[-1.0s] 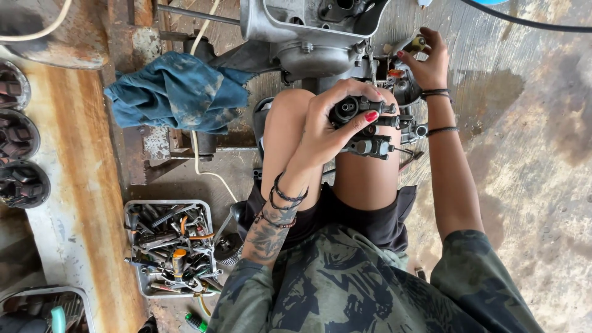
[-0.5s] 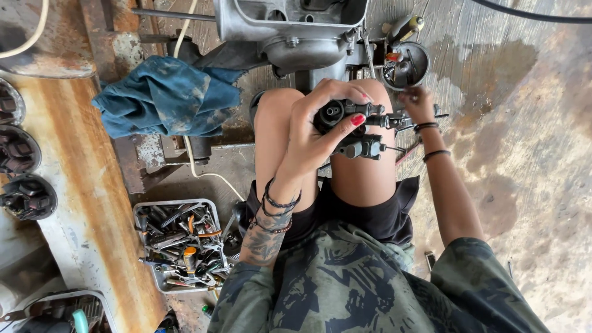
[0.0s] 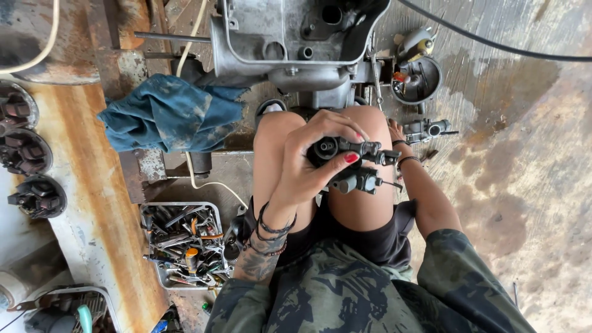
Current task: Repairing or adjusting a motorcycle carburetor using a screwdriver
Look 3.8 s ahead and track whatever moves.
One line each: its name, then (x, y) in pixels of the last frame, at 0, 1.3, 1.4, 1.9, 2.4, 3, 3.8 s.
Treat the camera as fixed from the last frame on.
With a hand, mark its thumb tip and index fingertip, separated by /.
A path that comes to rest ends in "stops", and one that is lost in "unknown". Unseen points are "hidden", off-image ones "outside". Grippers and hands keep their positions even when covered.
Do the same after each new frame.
black and grey carburetor: (350, 163) (338, 170) (337, 174) (330, 183) (330, 180) stops
large yellow and black screwdriver: hidden (525, 166) (512, 164) (505, 164) (501, 157) (484, 143) (463, 148)
left hand: (362, 155)/(361, 141) (348, 158)/(349, 147) (345, 161)/(347, 150) (341, 170)/(343, 160) (339, 168)/(343, 158) (338, 169)/(345, 148) (343, 165)/(336, 123)
right hand: (380, 131)/(382, 123) (568, 198)/(564, 158) (565, 198)/(574, 151) (564, 219)/(589, 174) (561, 190)/(564, 160) (519, 178)/(540, 147) (492, 179)/(519, 153)

